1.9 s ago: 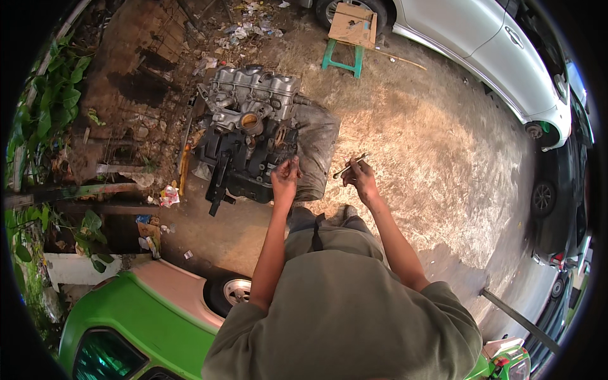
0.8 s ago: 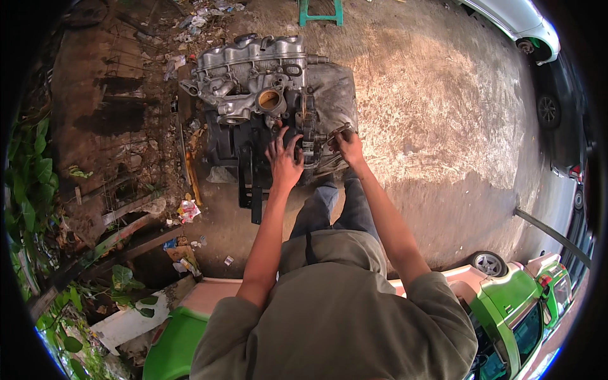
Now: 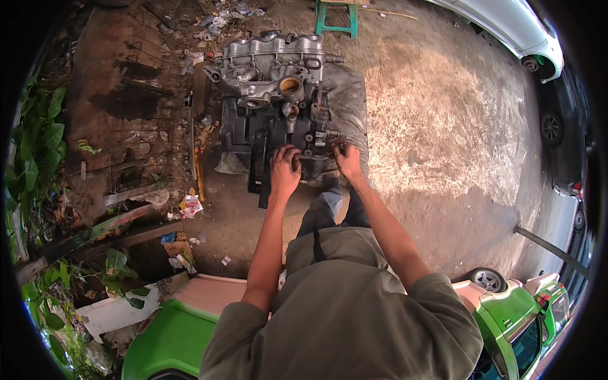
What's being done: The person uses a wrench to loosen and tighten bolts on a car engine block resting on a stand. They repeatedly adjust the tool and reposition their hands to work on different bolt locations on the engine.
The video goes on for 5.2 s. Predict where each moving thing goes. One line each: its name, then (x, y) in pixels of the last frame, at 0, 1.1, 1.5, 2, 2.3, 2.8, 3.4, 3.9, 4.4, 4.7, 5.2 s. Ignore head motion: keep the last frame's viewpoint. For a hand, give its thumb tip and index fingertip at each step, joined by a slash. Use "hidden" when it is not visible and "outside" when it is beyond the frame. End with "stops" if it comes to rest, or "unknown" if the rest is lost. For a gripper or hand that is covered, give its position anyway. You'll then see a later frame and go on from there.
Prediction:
metal wrench: (336, 142) (337, 143) (334, 150) (329, 159) (327, 165) (329, 166) (331, 162) (332, 163) (341, 149) (335, 146) (335, 142)
right hand: (334, 147)/(334, 146) (331, 146)/(334, 146) (331, 162)/(329, 158) (323, 158)/(330, 163) (326, 155)/(320, 159) (321, 170)/(328, 167) (325, 160)/(324, 162) (326, 165)/(333, 168) (340, 155)/(348, 157) (339, 147)/(334, 150) (336, 140)/(335, 145)

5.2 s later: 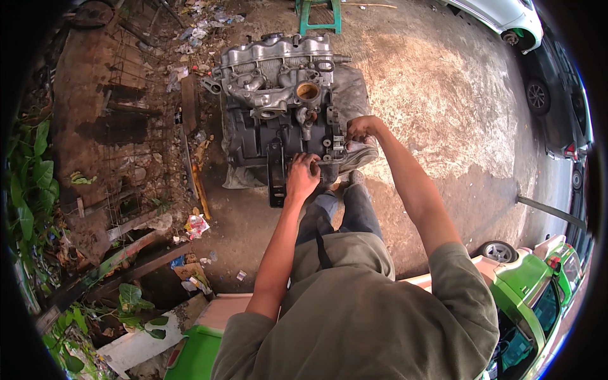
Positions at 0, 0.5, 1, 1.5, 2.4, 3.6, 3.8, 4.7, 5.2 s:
metal wrench: (347, 142) (343, 165) (357, 158) (348, 141) (354, 164) (350, 138) (347, 164) (352, 138) (352, 139)
right hand: (347, 141)/(347, 145) (338, 178)/(346, 163) (359, 161)/(360, 158) (352, 133)/(352, 139) (354, 175)/(356, 172) (353, 127)/(352, 126) (348, 165)/(350, 160) (357, 125)/(359, 136) (353, 131)/(355, 134)

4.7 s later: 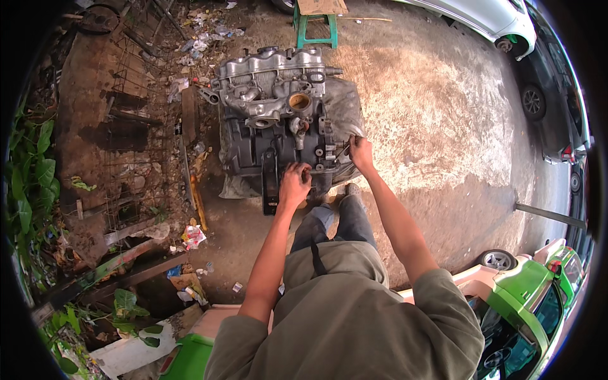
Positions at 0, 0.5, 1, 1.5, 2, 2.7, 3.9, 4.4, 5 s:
metal wrench: (346, 149) (345, 150) (351, 168) (347, 150) (341, 146) (352, 165) (339, 175) (354, 160) (340, 148)
right hand: (350, 135)/(352, 147) (347, 142)/(348, 145) (351, 173)/(353, 168) (349, 136)/(351, 148) (338, 132)/(343, 136) (360, 169)/(358, 166) (340, 179)/(341, 174) (362, 154)/(361, 161) (340, 131)/(345, 137)

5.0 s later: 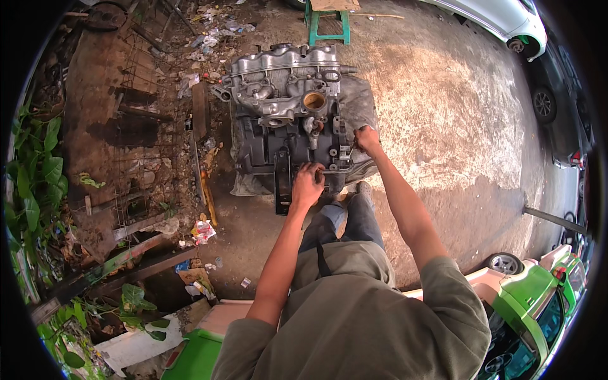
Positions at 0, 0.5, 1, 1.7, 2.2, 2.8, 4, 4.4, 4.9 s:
metal wrench: (352, 147) (356, 161) (363, 172) (356, 148) (357, 165) (358, 169) (353, 146) (354, 170) (365, 162)
right hand: (354, 130)/(358, 136) (358, 158)/(358, 157) (373, 173)/(371, 166) (360, 132)/(361, 143) (355, 165)/(358, 164) (360, 170)/(361, 167) (353, 127)/(355, 136) (357, 170)/(353, 168) (377, 158)/(374, 161)

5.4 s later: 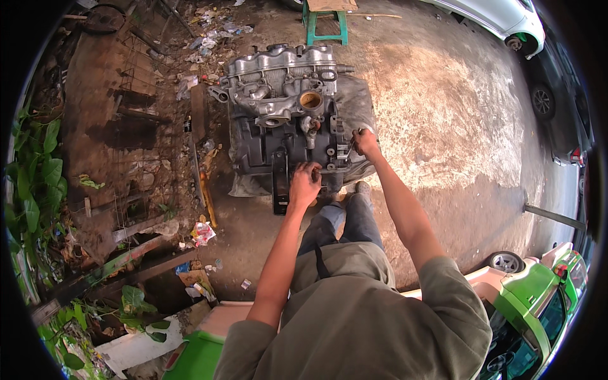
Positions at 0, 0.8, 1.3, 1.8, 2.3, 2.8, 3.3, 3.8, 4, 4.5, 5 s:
metal wrench: (352, 145) (351, 173) (363, 153) (352, 145) (350, 145) (352, 170) (360, 154) (350, 144) (352, 146) (362, 164) (360, 154)
right hand: (352, 130)/(356, 141) (356, 178)/(358, 174) (377, 139)/(373, 150) (352, 132)/(359, 137) (349, 130)/(357, 133) (359, 174)/(358, 172) (369, 141)/(366, 151) (348, 130)/(353, 137) (349, 136)/(354, 138) (369, 170)/(368, 168) (368, 137)/(369, 147)

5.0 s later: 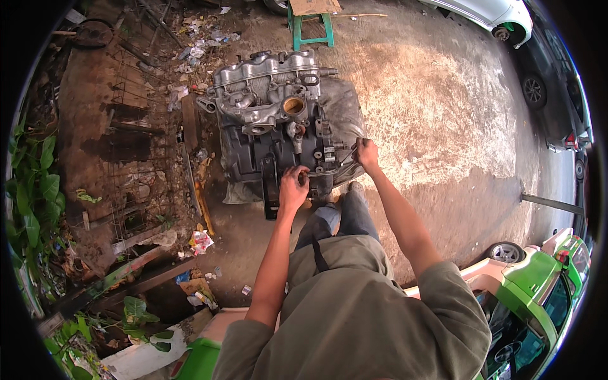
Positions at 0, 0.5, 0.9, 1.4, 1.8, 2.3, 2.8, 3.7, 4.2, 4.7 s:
metal wrench: (350, 155) (339, 149) (344, 161) (358, 162) (346, 152) (338, 147) (341, 161) (344, 154) (338, 148) (338, 174)
right hand: (357, 137)/(358, 147) (337, 130)/(341, 138) (342, 154)/(341, 155) (377, 159)/(369, 158) (351, 137)/(350, 146) (336, 136)/(340, 141) (338, 165)/(339, 160) (345, 140)/(348, 147) (335, 134)/(338, 141) (337, 170)/(338, 168)

